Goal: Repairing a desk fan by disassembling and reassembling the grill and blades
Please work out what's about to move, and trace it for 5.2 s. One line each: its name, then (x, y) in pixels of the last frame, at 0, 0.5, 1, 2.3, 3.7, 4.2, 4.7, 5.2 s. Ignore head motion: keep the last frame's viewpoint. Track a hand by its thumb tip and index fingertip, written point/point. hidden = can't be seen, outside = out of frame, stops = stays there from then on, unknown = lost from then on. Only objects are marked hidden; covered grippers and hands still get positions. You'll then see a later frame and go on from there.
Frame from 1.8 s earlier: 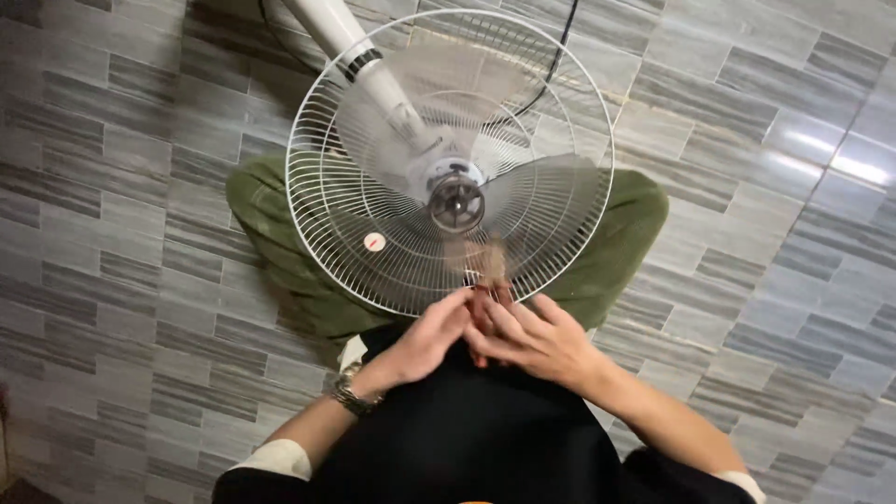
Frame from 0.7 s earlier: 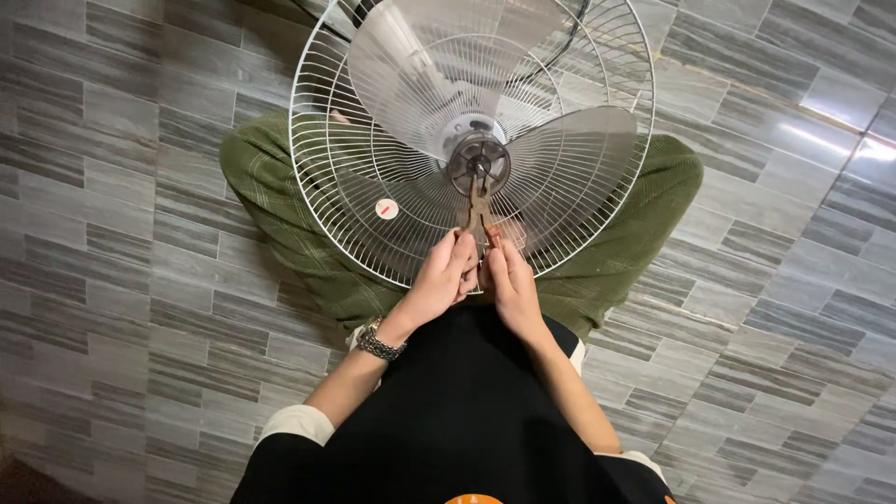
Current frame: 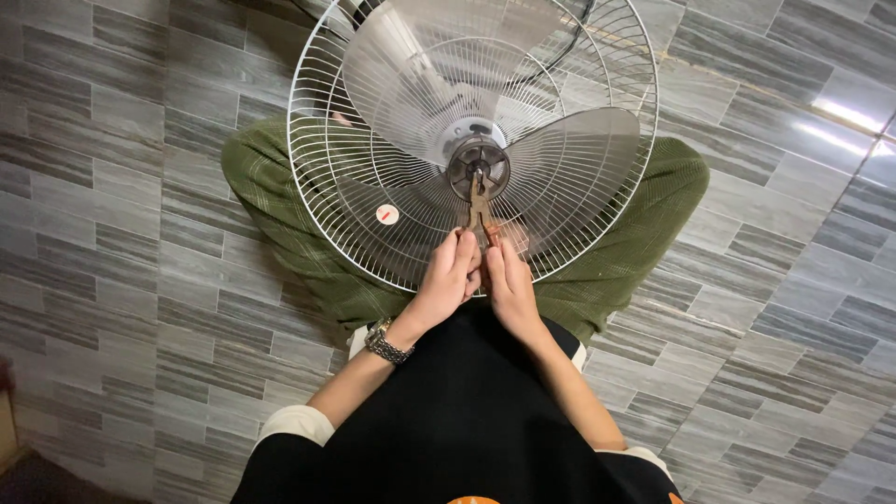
red-handled pliers: (479, 223) (482, 222) (484, 222) (486, 219) (489, 221) (485, 236) stops
translucent three-blade fan propeller: (477, 171) (477, 171) (477, 171) (482, 168) (489, 166) (484, 180) (482, 196) (483, 193)
left hand: (464, 231)/(475, 256) (498, 272)/(453, 242) (460, 272)/(462, 254) (432, 233)/(405, 195) (411, 222)/(399, 195) (445, 164)/(426, 161) (445, 172)/(425, 177) (446, 202)/(433, 196)
right hand: (488, 250)/(478, 262) (493, 246)/(482, 232) (496, 231)/(457, 237) (481, 232)/(463, 239) (498, 239)/(462, 236) (481, 251)/(470, 261) (476, 275)/(474, 275) (475, 275)/(473, 274)

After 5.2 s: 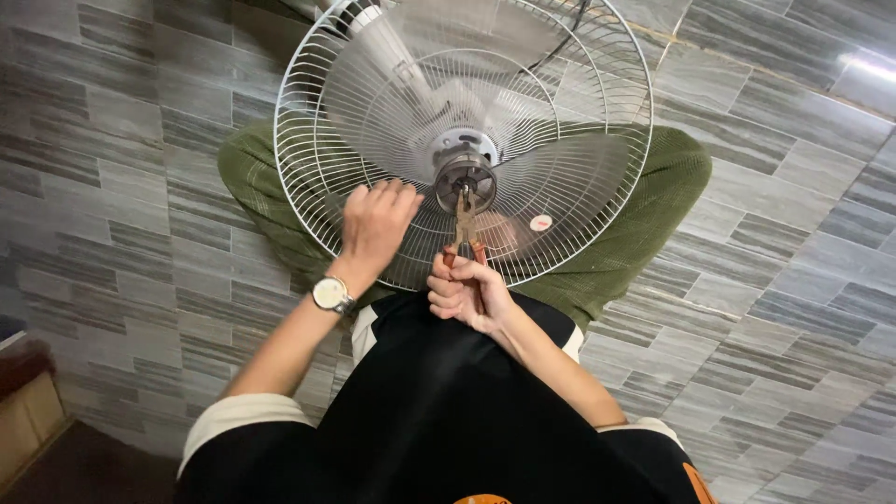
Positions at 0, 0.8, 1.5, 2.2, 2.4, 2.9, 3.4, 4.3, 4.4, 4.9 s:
red-handled pliers: (463, 241) (468, 236) (520, 260) (694, 262) (670, 259) (686, 253) (686, 255) (669, 257) (674, 255) (659, 285)
translucent three-blade fan propeller: (465, 185) (465, 172) (473, 166) (466, 191) (466, 187) (468, 188) (462, 193) (465, 191) (466, 190) (455, 189)
left hand: (424, 197)/(411, 191) (437, 217)/(415, 194) (430, 197)/(415, 175) (440, 211)/(420, 180) (457, 208)/(432, 175) (468, 213)/(435, 189) (466, 220)/(437, 199) (454, 226)/(427, 198) (452, 228)/(425, 194) (533, 295)/(535, 274)
right hand: (453, 275)/(451, 273) (468, 259)/(422, 246) (502, 287)/(473, 266) (676, 266)/(698, 268) (658, 266)/(684, 262) (664, 254)/(699, 249) (662, 246)/(699, 241) (652, 265)/(684, 259) (660, 267)/(686, 261) (657, 299)/(656, 296)

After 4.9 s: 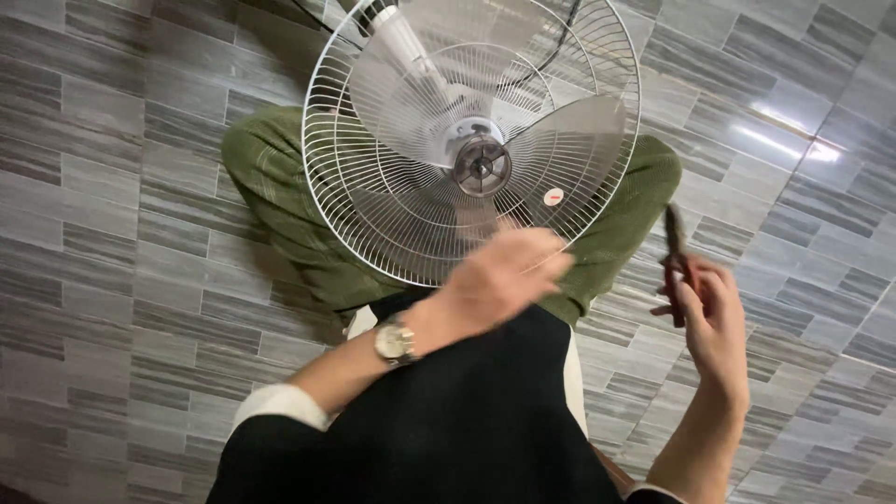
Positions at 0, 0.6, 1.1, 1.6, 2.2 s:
red-handled pliers: (678, 266) (524, 195) (517, 186) (508, 195) (507, 202)
left hand: (568, 272)/(573, 248) (533, 184)/(543, 174) (522, 172)/(535, 156) (513, 168)/(532, 162) (494, 265)/(477, 166)
right hand: (678, 280)/(674, 278) (541, 232)/(537, 224) (527, 215)/(525, 212) (496, 208)/(544, 144) (469, 210)/(496, 189)

